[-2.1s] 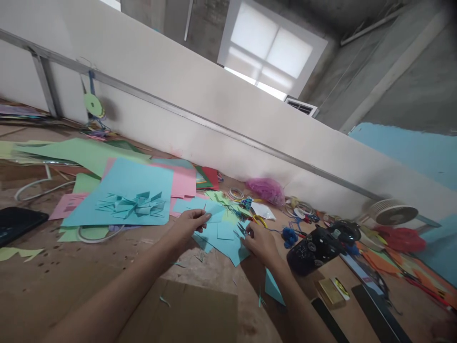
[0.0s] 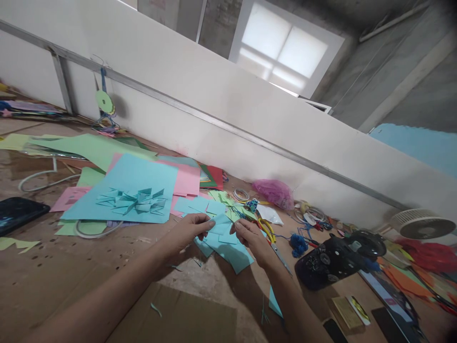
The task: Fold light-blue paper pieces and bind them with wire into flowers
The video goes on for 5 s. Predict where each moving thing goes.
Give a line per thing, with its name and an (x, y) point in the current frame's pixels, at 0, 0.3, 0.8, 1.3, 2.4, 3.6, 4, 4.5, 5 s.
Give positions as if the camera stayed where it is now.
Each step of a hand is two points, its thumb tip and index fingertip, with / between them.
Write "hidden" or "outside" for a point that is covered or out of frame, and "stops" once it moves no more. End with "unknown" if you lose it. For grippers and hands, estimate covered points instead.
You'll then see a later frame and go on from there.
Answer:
left hand: (217, 223)/(208, 233) (217, 223)/(207, 233) (219, 225)/(209, 235) (219, 226)/(210, 235) (217, 222)/(208, 231) (221, 232)/(213, 239) stops

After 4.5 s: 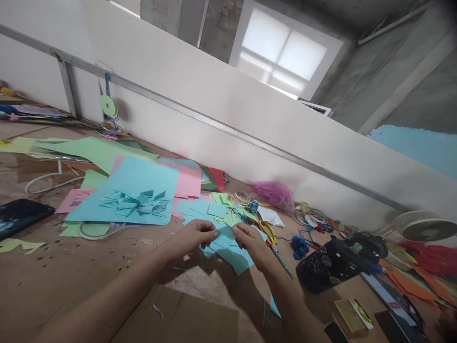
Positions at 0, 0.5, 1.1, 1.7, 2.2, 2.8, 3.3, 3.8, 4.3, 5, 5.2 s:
small light-blue paper piece: (224, 230) (224, 229) (225, 227) (231, 228) (234, 225) (217, 230) (216, 230) (218, 230) stops
red-handled scissors: (236, 229) (238, 224) (302, 306) stops
left hand: (223, 234)/(214, 241) (222, 231)/(212, 240) (225, 230)/(217, 239) (224, 230)/(218, 237) (224, 225)/(218, 233) (222, 223)/(220, 231) (224, 229)/(222, 232) stops
right hand: (233, 228)/(239, 242) (241, 221)/(235, 233) (229, 228)/(226, 231) (236, 224)/(237, 226) (237, 225)/(238, 225) (227, 238)/(222, 233) (224, 240)/(220, 236) (225, 235)/(227, 236) (228, 232)/(232, 228) (227, 233)/(230, 240) (227, 232)/(231, 240)

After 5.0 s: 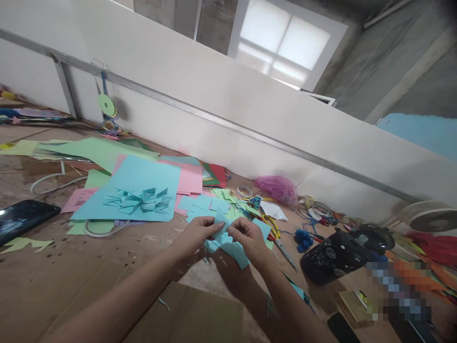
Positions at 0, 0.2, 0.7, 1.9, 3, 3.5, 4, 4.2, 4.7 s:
small light-blue paper piece: (222, 224) (222, 224) (221, 225) (232, 227) (229, 226) (224, 228) (223, 229) (222, 230) (225, 221)
left hand: (230, 224)/(225, 232) (229, 223)/(225, 229) (228, 223)/(221, 230) (230, 229)/(224, 239) (232, 236)/(223, 236) (226, 227)/(219, 231) (226, 226)/(217, 231) (225, 228)/(218, 232) (226, 233)/(225, 234)
right hand: (229, 227)/(232, 234) (229, 227)/(233, 235) (227, 238)/(222, 232) (231, 225)/(235, 231) (228, 228)/(234, 218) (231, 230)/(231, 229) (230, 237)/(227, 231) (228, 239)/(223, 232) (227, 231)/(227, 233)

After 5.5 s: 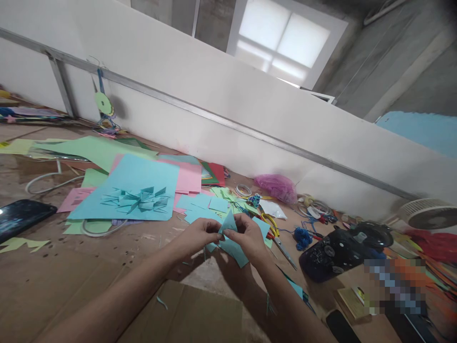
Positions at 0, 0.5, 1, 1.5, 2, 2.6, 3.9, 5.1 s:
small light-blue paper piece: (228, 224) (232, 222) (233, 222) (231, 222) (228, 222) (225, 223) (210, 208) (217, 232)
left hand: (224, 239)/(227, 239) (227, 228)/(226, 233) (226, 223)/(226, 231) (230, 224)/(224, 233) (229, 224)/(228, 232) (226, 222)/(220, 232) (216, 210)/(211, 215) (223, 227)/(218, 232)
right hand: (226, 231)/(229, 222) (228, 227)/(230, 225) (228, 226)/(230, 226) (229, 224)/(230, 225) (228, 224)/(230, 227) (227, 224)/(229, 230) (224, 232)/(226, 238) (225, 244)/(214, 244)

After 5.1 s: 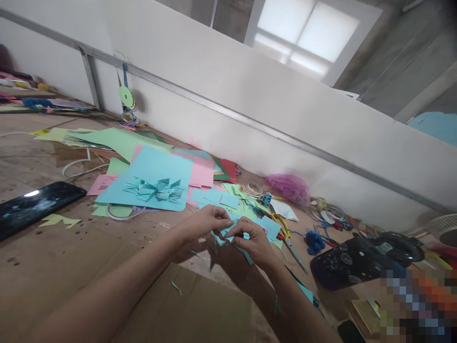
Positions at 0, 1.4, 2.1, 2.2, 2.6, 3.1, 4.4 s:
small light-blue paper piece: (228, 227) (231, 226) (235, 228) (236, 228) (234, 220) stops
thin binding wire: (227, 237) (233, 231) (234, 231) (234, 232) (235, 216) (235, 217) (234, 221)
right hand: (236, 239)/(226, 238) (236, 230)/(239, 233) (235, 229)/(240, 232) (234, 229)/(239, 233) (239, 222)/(240, 223) (239, 221)/(239, 224) (240, 224)/(243, 224)

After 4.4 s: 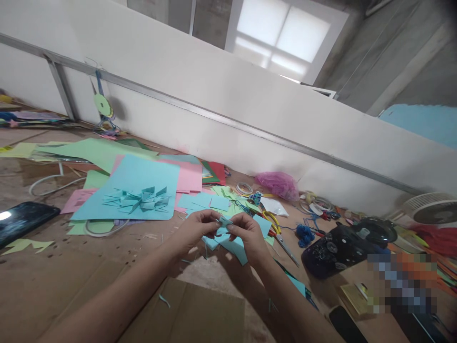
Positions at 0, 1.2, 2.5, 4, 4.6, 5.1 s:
red-handled scissors: (308, 293) (308, 293) (308, 293) (241, 225) (241, 214) (234, 219)
left hand: (224, 226)/(224, 223) (228, 222)/(224, 226) (228, 222)/(221, 230) (220, 214)/(215, 213) stops
right hand: (228, 226)/(232, 226) (231, 220)/(231, 223) (229, 221)/(229, 224) (250, 227)/(245, 226) (241, 219)/(237, 214) (237, 222)/(234, 223)

